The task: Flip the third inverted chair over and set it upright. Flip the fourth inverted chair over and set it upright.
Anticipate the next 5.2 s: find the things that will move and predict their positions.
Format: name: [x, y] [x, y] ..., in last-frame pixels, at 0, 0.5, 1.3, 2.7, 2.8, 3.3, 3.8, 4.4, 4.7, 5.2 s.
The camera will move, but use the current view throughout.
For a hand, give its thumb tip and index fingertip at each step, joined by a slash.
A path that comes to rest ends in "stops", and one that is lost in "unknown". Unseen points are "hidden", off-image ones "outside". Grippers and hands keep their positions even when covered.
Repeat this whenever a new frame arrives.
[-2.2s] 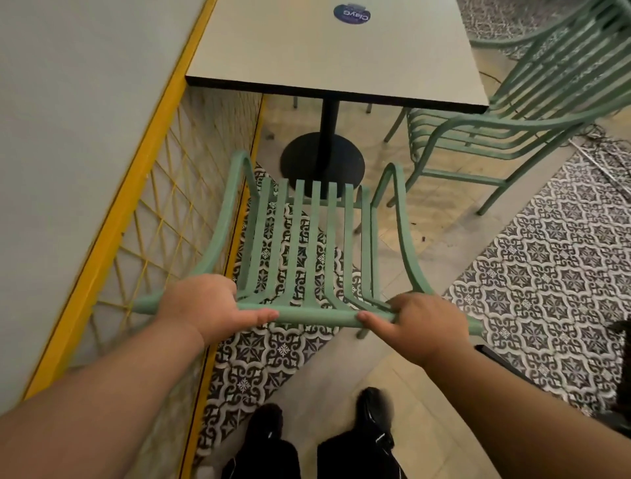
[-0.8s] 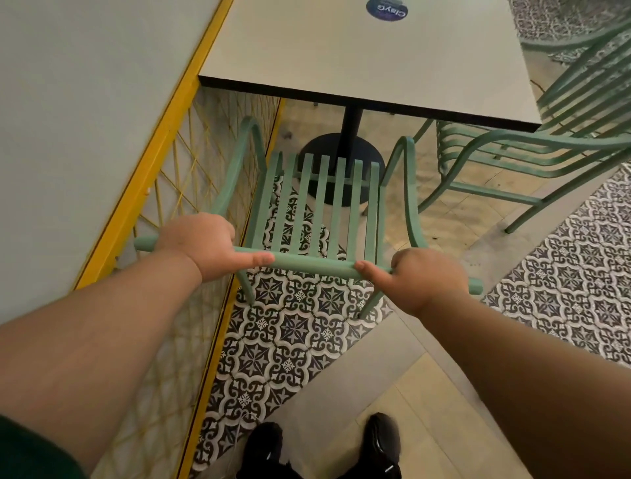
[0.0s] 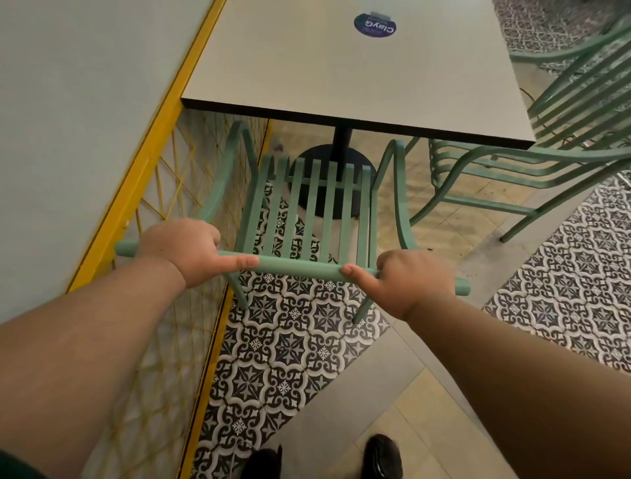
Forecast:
green slatted armchair: [308, 221] [496, 166] stops
green slatted armchair: [527, 153] [527, 153] [527, 153] [527, 153] [527, 153] [527, 153] [527, 153] [527, 153] [527, 153] [538, 130]
left hand: [259, 259]/[205, 264] [290, 294]/[287, 262] outside outside outside outside outside outside outside outside
right hand: [342, 271]/[388, 292] [458, 349]/[469, 321] outside outside outside outside outside outside outside outside

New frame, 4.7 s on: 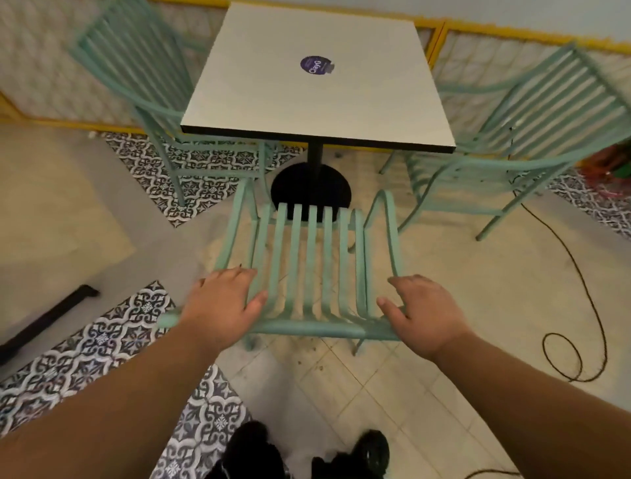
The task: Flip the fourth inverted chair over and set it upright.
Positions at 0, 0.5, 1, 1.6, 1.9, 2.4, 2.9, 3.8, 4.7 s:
green slatted armchair: [311, 277] [311, 281] [312, 261] [313, 229] [311, 213] [310, 207] stops
left hand: [264, 291]/[256, 269] [281, 315]/[242, 326] [291, 298]/[247, 301] [299, 241]/[257, 250] [300, 216]/[259, 226] [300, 208]/[260, 219] [293, 204]/[256, 220] [299, 197]/[295, 184] [627, 196]/[606, 175]
right hand: [380, 297]/[391, 283] [353, 316]/[384, 335] [354, 287]/[385, 306] [355, 234]/[382, 254] [352, 213]/[379, 233] [351, 202]/[377, 223] [351, 204]/[377, 226] [417, 215]/[425, 209] outside

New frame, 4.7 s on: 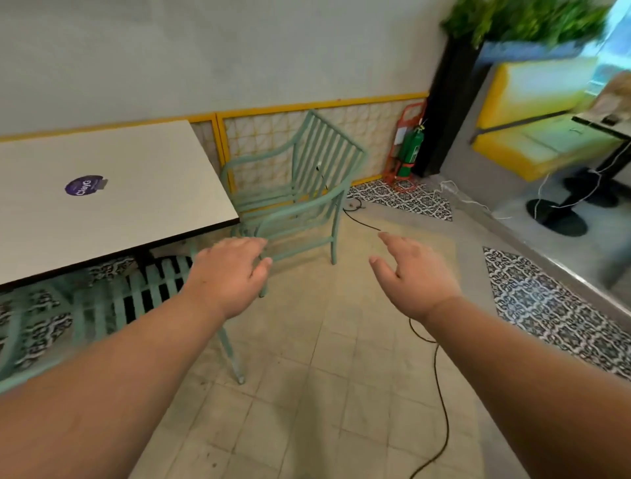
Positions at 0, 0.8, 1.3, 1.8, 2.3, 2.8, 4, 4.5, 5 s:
green slatted armchair: [294, 196] [294, 196] [294, 196] [294, 196] [294, 196] [294, 196] [294, 196] [284, 195] [279, 195]
left hand: [266, 258]/[263, 241] [319, 135]/[315, 130] [366, 112]/[359, 110] [352, 95]/[346, 95] [352, 91]/[344, 89] [330, 101]/[318, 104] [343, 135]/[333, 150] [335, 134]/[342, 151] [332, 131]/[336, 152]
right hand: [374, 256]/[382, 233] [390, 138]/[395, 130] [429, 108]/[429, 103] [405, 89]/[405, 85] [400, 74]/[394, 71] [359, 83]/[350, 80] [321, 124]/[313, 130] [315, 126]/[316, 127] [310, 128]/[311, 129]

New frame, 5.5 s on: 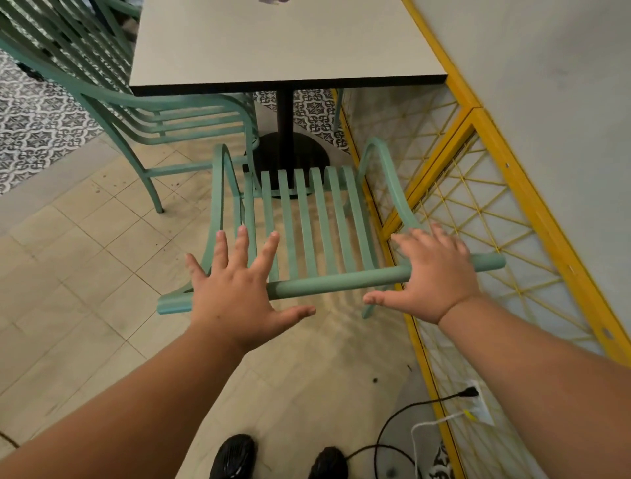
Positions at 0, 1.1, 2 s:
green slatted armchair: [311, 237] [320, 181] [313, 172]
left hand: [312, 304]/[275, 230] [340, 202]/[293, 213] [334, 167]/[307, 184]
right hand: [363, 292]/[393, 237] [376, 193]/[414, 196] [385, 156]/[409, 163]

